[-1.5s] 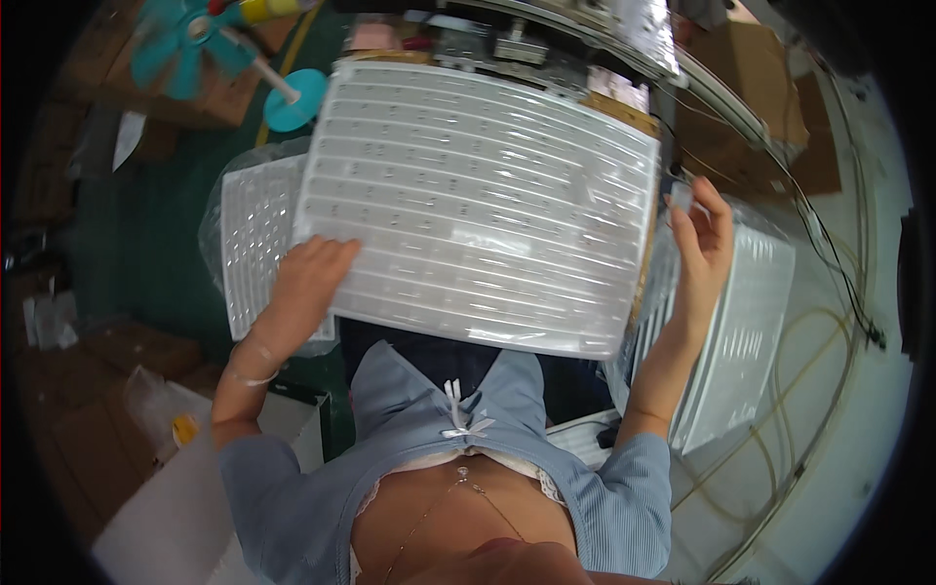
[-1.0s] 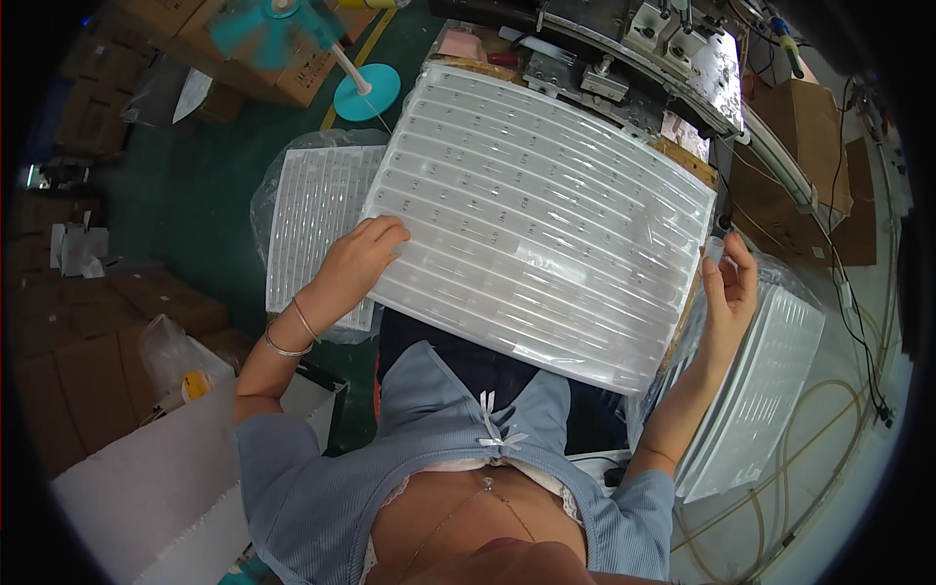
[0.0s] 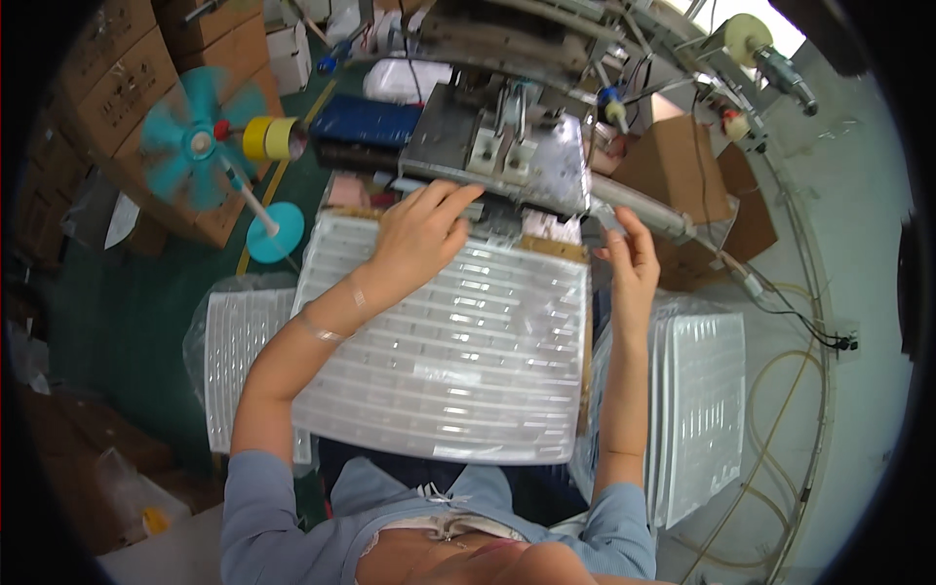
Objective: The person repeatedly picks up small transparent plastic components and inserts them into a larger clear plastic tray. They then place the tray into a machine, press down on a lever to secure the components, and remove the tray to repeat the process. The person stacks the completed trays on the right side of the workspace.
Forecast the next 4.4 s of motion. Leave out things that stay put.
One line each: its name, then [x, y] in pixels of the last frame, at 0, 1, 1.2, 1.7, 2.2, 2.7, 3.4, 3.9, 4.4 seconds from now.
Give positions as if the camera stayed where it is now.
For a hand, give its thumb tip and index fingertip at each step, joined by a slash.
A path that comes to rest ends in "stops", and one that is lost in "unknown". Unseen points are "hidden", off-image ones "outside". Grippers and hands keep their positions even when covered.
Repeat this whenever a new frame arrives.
small clear plastic component: hidden [445, 347] [441, 368] [465, 361] hidden hidden hidden hidden hidden
small clear plastic component: [607, 219] hidden hidden hidden hidden [499, 102] [332, 334] [369, 387] [542, 414]
small clear plastic component: hidden hidden [522, 309] [523, 311] [579, 289] [545, 144] hidden hidden hidden
small clear plastic component: hidden hidden hidden hidden hidden hidden hidden [520, 289] [553, 295]
left hand: [456, 226]/[469, 194] [432, 358]/[439, 343] [423, 378]/[434, 371] [452, 380]/[468, 368] [437, 350]/[452, 328] [512, 137]/[513, 111] [318, 318]/[334, 311] [386, 401]/[387, 383] [531, 439]/[539, 429]
right hand: [613, 231]/[612, 212] [522, 263]/[525, 244] [519, 318]/[521, 301] [525, 322]/[526, 307] [577, 294]/[581, 278] [544, 159]/[553, 143] [534, 236]/[539, 225] [516, 301]/[518, 284] [547, 301]/[555, 286]

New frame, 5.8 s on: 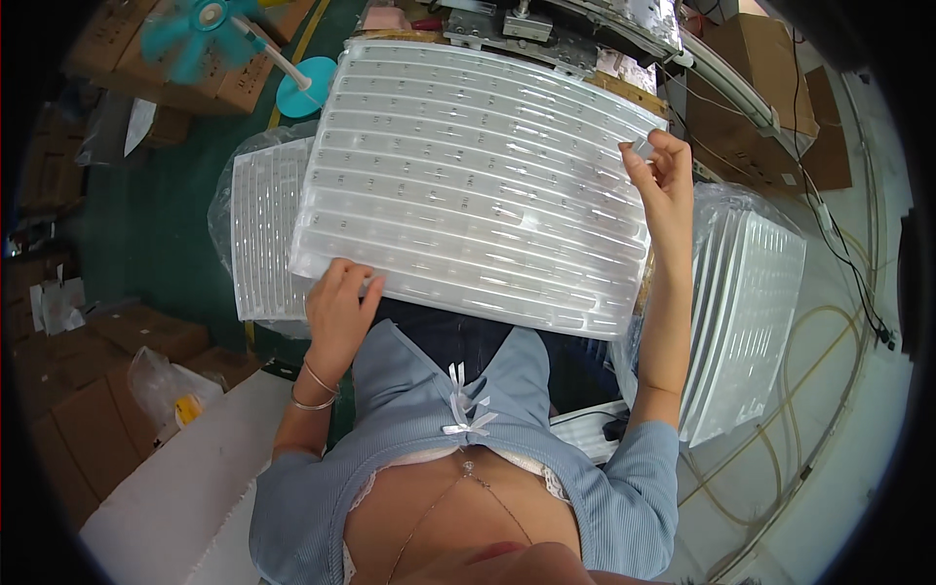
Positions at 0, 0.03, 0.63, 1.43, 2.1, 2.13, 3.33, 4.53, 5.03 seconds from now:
small clear plastic component: hidden hidden hidden [339, 78] [363, 174] [363, 178] hidden hidden hidden
small clear plastic component: [642, 148] [646, 148] [680, 82] outside outside outside hidden hidden hidden
small clear plastic component: hidden hidden hidden hidden hidden hidden hidden [546, 225] [675, 134]
left hand: [373, 279]/[362, 275] [376, 280]/[365, 276] outside [321, 60]/[350, 50] [342, 164]/[363, 149] [341, 164]/[362, 149] [352, 295]/[363, 268] [307, 197]/[301, 187] [361, 165]/[355, 151]
right hand: [626, 154]/[645, 138] [629, 154]/[648, 137] [680, 89]/[689, 73] outside outside outside [646, 146]/[647, 140] [558, 234]/[552, 214] [673, 140]/[675, 132]

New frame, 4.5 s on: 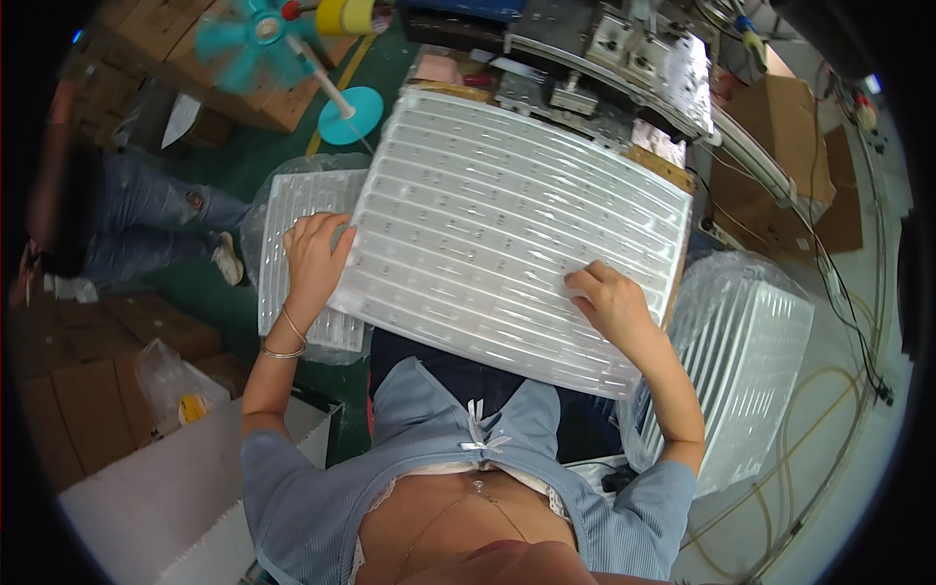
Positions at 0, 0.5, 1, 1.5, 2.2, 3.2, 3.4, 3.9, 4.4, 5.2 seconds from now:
small clear plastic component: hidden hidden outside [499, 140] [568, 276] hidden hidden hidden hidden hidden
small clear plastic component: [572, 288] [698, 210] [698, 75] [633, 3] hidden hidden [635, 8] [485, 60] [592, 282] [612, 277]
small clear plastic component: hidden hidden hidden hidden [599, 295] [695, 168] [711, 102] [640, 9] hidden hidden
small clear plastic component: hidden hidden hidden hidden hidden hidden hidden hidden [629, 283] [704, 232]
left hand: [351, 236]/[346, 225] [408, 215]/[404, 201] [657, 42]/[651, 10] [515, 154]/[518, 141] [557, 295]/[564, 284] [606, 114]/[619, 88] [653, 51]/[644, 19] [468, 41]/[491, 47] [582, 292]/[599, 274] [596, 284]/[611, 275]
right hand: [582, 298]/[579, 279] [695, 216]/[698, 208] [696, 86]/[703, 70] [642, 25]/[656, 11] [596, 308]/[602, 298] [694, 186]/[704, 164] [705, 114]/[717, 100] [631, 16]/[642, 9] [637, 290]/[632, 273] [708, 242]/[712, 230]

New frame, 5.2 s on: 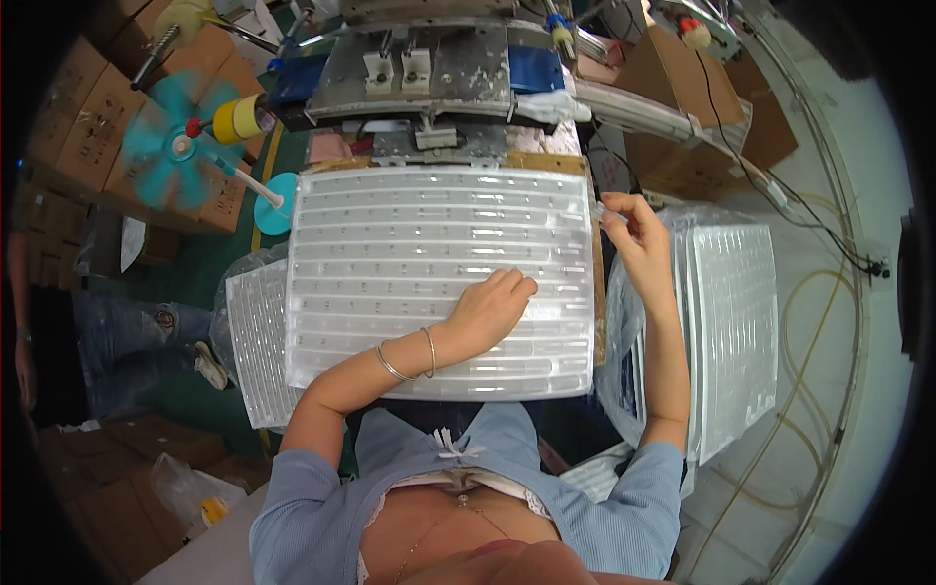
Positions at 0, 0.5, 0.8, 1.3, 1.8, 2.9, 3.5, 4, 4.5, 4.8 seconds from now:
small clear plastic component: hidden [445, 29] [424, 71] [554, 296] hidden hidden hidden hidden hidden hidden
small clear plastic component: [600, 211] [548, 94] [463, 38] hidden hidden [461, 34] [508, 210] [567, 289] hidden hidden
small clear plastic component: hidden hidden hidden hidden [573, 306] [577, 110] [460, 28] hidden hidden hidden
left hand: [514, 297]/[526, 284] [469, 58]/[453, 33] [435, 80]/[427, 57] [536, 309]/[543, 295] [449, 289]/[453, 264] [491, 66]/[479, 43] [513, 223]/[521, 195] [566, 321]/[580, 305] [272, 320]/[272, 315] [310, 332]/[307, 331]
right hand: [606, 219]/[608, 205] [546, 108]/[551, 90] [466, 45]/[466, 29] [553, 154]/[555, 143] [582, 308]/[573, 298] [580, 123]/[585, 106] [456, 48]/[463, 19] [596, 140]/[600, 124] [590, 176]/[591, 165] [539, 186]/[538, 178]

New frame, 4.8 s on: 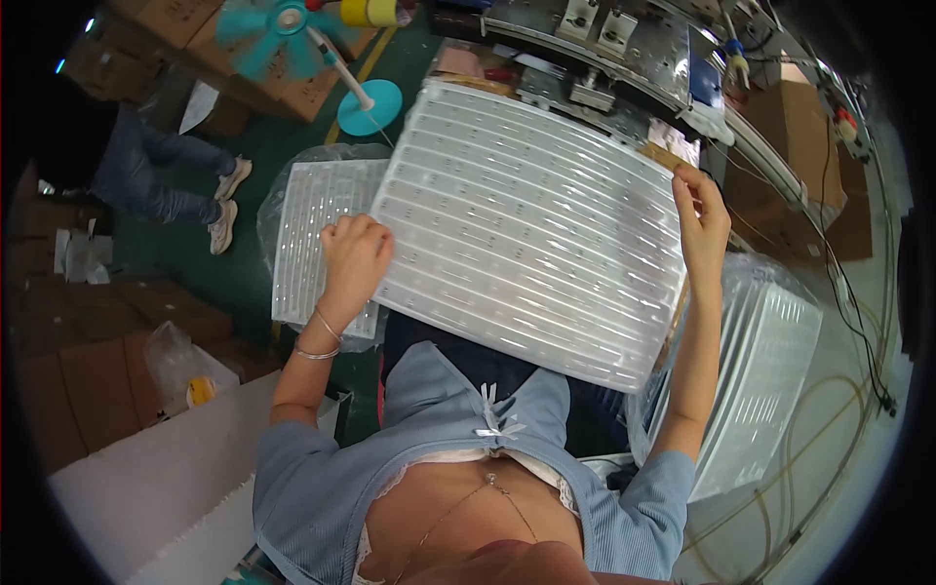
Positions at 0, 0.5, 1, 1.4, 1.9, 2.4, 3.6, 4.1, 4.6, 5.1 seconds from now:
small clear plastic component: hidden hidden hidden [629, 0] [359, 193] [409, 238] hidden hidden hidden hidden
small clear plastic component: hidden [372, 219] [614, 121] [677, 33] [660, 13] hidden hidden outside [391, 166] [424, 228]
small clear plastic component: hidden hidden hidden hidden hidden hidden [624, 125] [690, 47] hidden hidden
left hand: [386, 241]/[383, 239] [350, 231]/[349, 224] [570, 75]/[575, 44] [635, 18]/outside [358, 182]/[366, 182] [413, 248]/[411, 239] [427, 157]/[429, 137] [645, 26]/[634, 3] [400, 184]/[400, 156] [417, 248]/[423, 232]
right hand: [674, 182]/[674, 175] [398, 234]/[382, 221] [597, 134]/[610, 119] [673, 39]/[681, 27] [657, 21]/[663, 3] [661, 54]/[680, 34] [624, 139]/[626, 123] [683, 57]/[692, 42] [661, 29]/[675, 11] [462, 259]/[445, 242]

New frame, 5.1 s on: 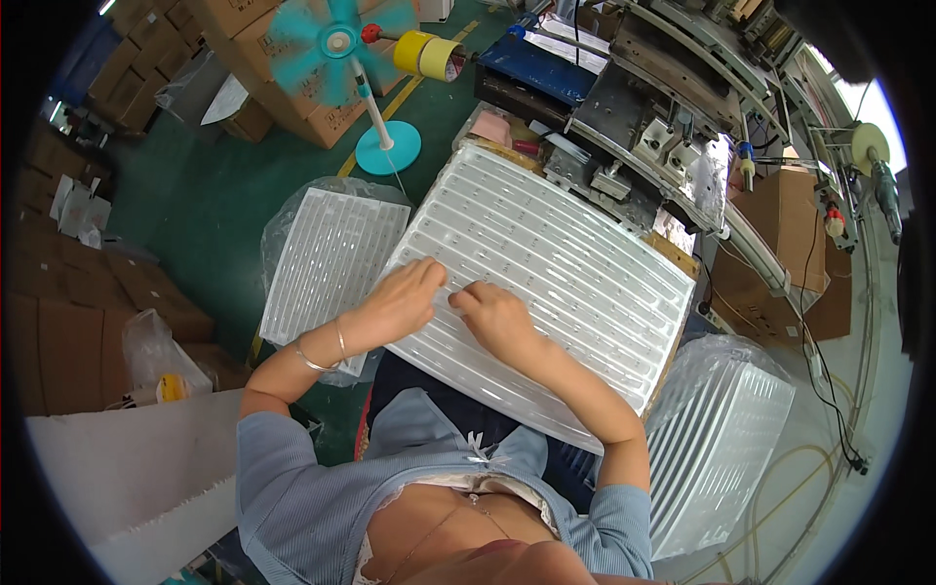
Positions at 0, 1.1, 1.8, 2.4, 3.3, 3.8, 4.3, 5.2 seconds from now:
small clear plastic component: hidden [663, 90] [455, 226] [448, 294] hidden hidden hidden hidden
small clear plastic component: [455, 303] [707, 171] hidden hidden [642, 84] [486, 142] [494, 279] hidden
small clear plastic component: hidden hidden hidden [474, 318] [694, 208] [683, 108] hidden hidden
small clear plastic component: hidden hidden hidden hidden hidden hidden [544, 300] [656, 242]
left hand: [428, 301]/[437, 288] [666, 121]/[668, 96] [463, 240]/[457, 213] [442, 314]/[458, 289] [650, 120]/[649, 89] [505, 147]/[500, 134] [488, 294]/[491, 267] [523, 209]/[535, 188]
right hand: [469, 319]/[457, 300] [699, 183]/[709, 167] [682, 137]/[708, 117] [493, 325]/[480, 308] [690, 222]/[700, 206] [677, 121]/[681, 111] [552, 310]/[553, 286] [652, 254]/[656, 237]

